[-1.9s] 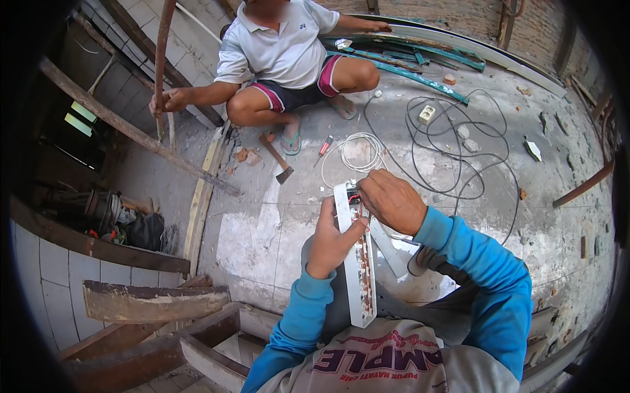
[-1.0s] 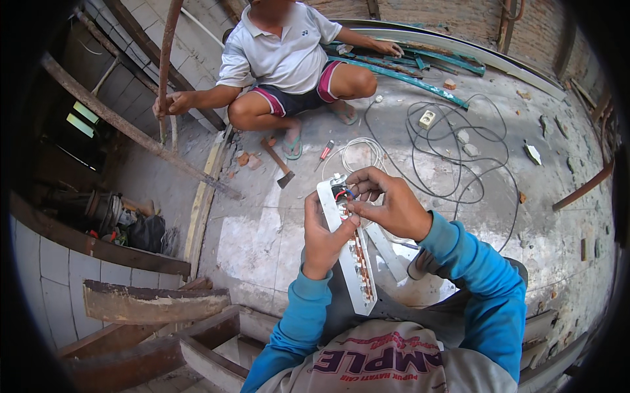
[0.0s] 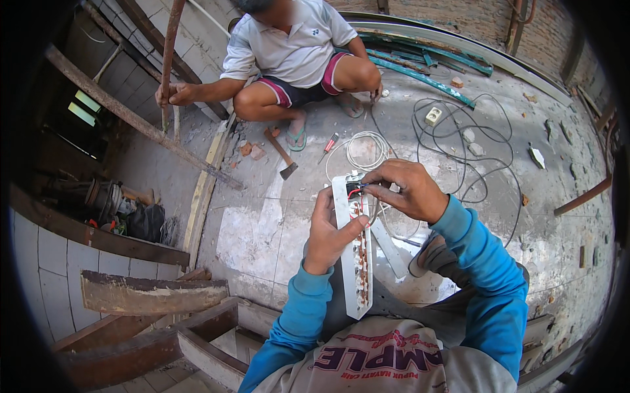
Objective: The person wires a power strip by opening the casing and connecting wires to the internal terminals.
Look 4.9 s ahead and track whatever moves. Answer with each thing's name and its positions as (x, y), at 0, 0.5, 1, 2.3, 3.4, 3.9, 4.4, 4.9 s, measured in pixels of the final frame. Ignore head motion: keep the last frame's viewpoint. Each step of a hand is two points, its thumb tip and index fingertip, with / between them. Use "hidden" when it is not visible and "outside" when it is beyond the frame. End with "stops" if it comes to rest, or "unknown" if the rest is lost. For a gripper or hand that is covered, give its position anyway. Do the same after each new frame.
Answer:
open white power strip: (354, 250) (356, 249) (357, 249) (357, 246) (360, 247) (357, 251) (356, 249) (358, 207)
left hand: (366, 218)/(347, 186) (367, 214)/(346, 182) (369, 216)/(349, 184) (371, 215)/(350, 183) (366, 214)/(358, 189) (366, 218)/(361, 191) (369, 216)/(360, 188) (372, 209)/(343, 175)

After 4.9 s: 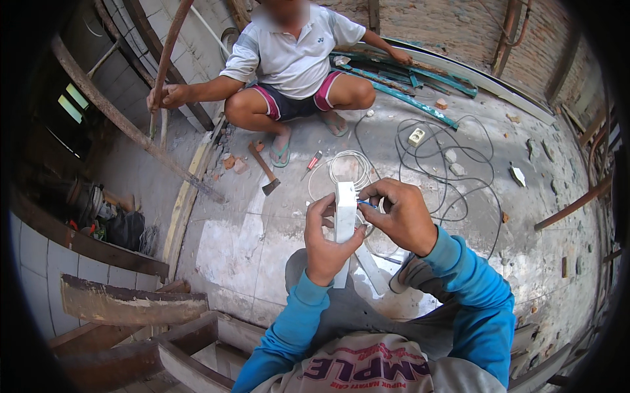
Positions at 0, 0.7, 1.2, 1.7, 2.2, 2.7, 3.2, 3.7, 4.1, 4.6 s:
open white power strip: (345, 226) (341, 227) (344, 229) (342, 230) (344, 234) (346, 248) (346, 258) (347, 258) (346, 253) (339, 268)
left hand: (358, 228)/(331, 195) (361, 230)/(331, 197) (362, 233)/(336, 199) (360, 233)/(333, 199) (363, 230)/(336, 200) (363, 232)/(341, 204) (357, 233)/(343, 205) (361, 233)/(347, 205) (361, 235)/(341, 206) (346, 230)/(354, 215)

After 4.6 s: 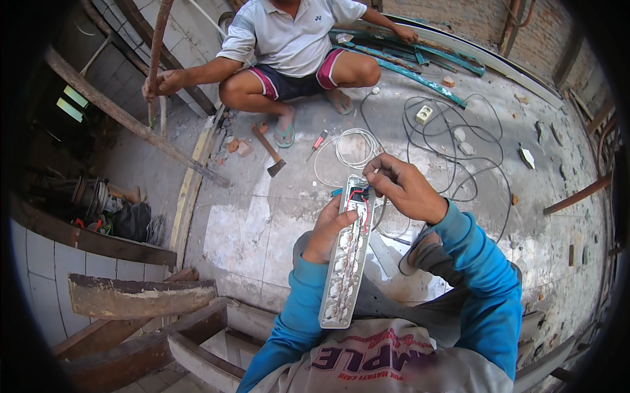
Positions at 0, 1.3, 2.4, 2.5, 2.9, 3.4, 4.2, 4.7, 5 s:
open white power strip: (348, 252) (358, 206) (358, 214) (357, 214) (359, 217) (363, 208) (363, 211) (367, 241) (351, 256)
left hand: (354, 211)/(362, 196) (372, 204)/(347, 171) (377, 205)/(350, 176) (377, 206)/(350, 177) (379, 210)/(355, 179) (380, 208)/(358, 175) (380, 209)/(355, 178) (376, 210)/(366, 186) (361, 211)/(377, 197)
right hand: (373, 182)/(370, 177) (381, 180)/(382, 177) (375, 185)/(377, 171) (376, 185)/(377, 172) (380, 185)/(382, 174) (387, 189)/(389, 176) (383, 190)/(386, 179) (388, 182)/(385, 169) (390, 187)/(386, 175)

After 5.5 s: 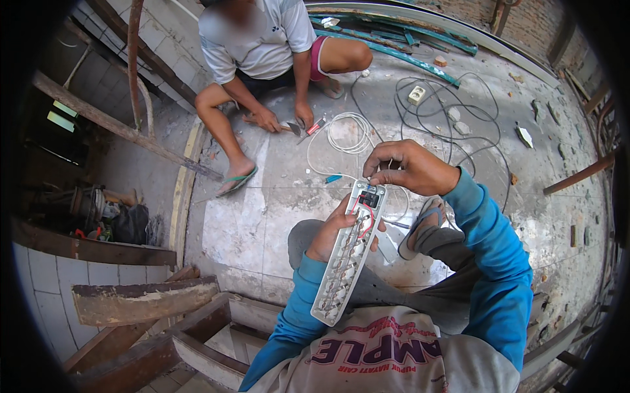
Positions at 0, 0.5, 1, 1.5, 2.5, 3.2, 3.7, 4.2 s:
open white power strip: (349, 251) (348, 254) (352, 258) (361, 258) (356, 262) stops
left hand: (352, 216)/(372, 193) (354, 218)/(370, 199) (363, 220)/(372, 199) (373, 206)/(373, 204) (368, 218)/(375, 210) stops
right hand: (375, 185)/(370, 175) (373, 189)/(370, 180) (375, 194)/(372, 188) (374, 200)/(370, 193) (381, 200)/(377, 199) (379, 215)/(376, 207) (373, 215)/(366, 207) (374, 218)/(369, 208)

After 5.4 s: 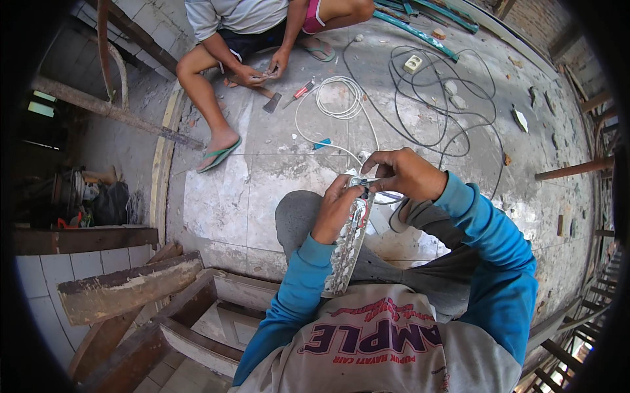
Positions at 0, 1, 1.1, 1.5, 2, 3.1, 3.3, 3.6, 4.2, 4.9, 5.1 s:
left hand: (360, 188)/(365, 181) (378, 191)/(378, 182) (381, 194)/(382, 186) (378, 195)/(379, 187) (382, 196)/(385, 190) (382, 195)/(384, 192) (376, 192)/(380, 188) (371, 190)/(375, 186) (367, 189)/(371, 186) stops
right hand: (375, 190)/(367, 170) (384, 166)/(395, 167) (383, 168)/(395, 170) (388, 173)/(403, 175) (389, 177)/(409, 183) (388, 183)/(407, 188) (383, 180)/(393, 182) (381, 175)/(388, 168) (384, 194)/(388, 192) (382, 201)/(385, 196) (381, 200)/(386, 195)

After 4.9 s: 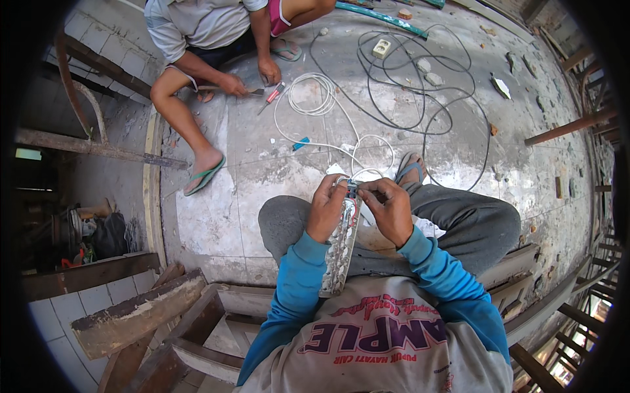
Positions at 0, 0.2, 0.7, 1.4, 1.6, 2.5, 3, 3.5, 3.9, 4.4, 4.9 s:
open white power strip: (341, 240) (340, 241) (341, 240) (340, 241) (340, 240) (341, 236) (349, 236) (351, 233) stops
left hand: (345, 182)/(348, 177) (343, 183)/(347, 178) (344, 183)/(347, 178) (341, 183)/(347, 179) (342, 184)/(348, 180) (340, 172)/(347, 174) (340, 167)/(350, 171) (339, 177)/(351, 166) (350, 177)/(355, 165) (347, 170)/(354, 165) (341, 168)/(346, 164)
right hand: (363, 193)/(366, 187) (362, 192)/(366, 186) (365, 187)/(369, 183) (370, 182)/(364, 180) (370, 187)/(364, 181) (364, 192)/(368, 180) (367, 185)/(367, 170) (369, 184)/(366, 173) (367, 165)/(365, 158) (359, 162)/(359, 156) (363, 169)/(357, 158)

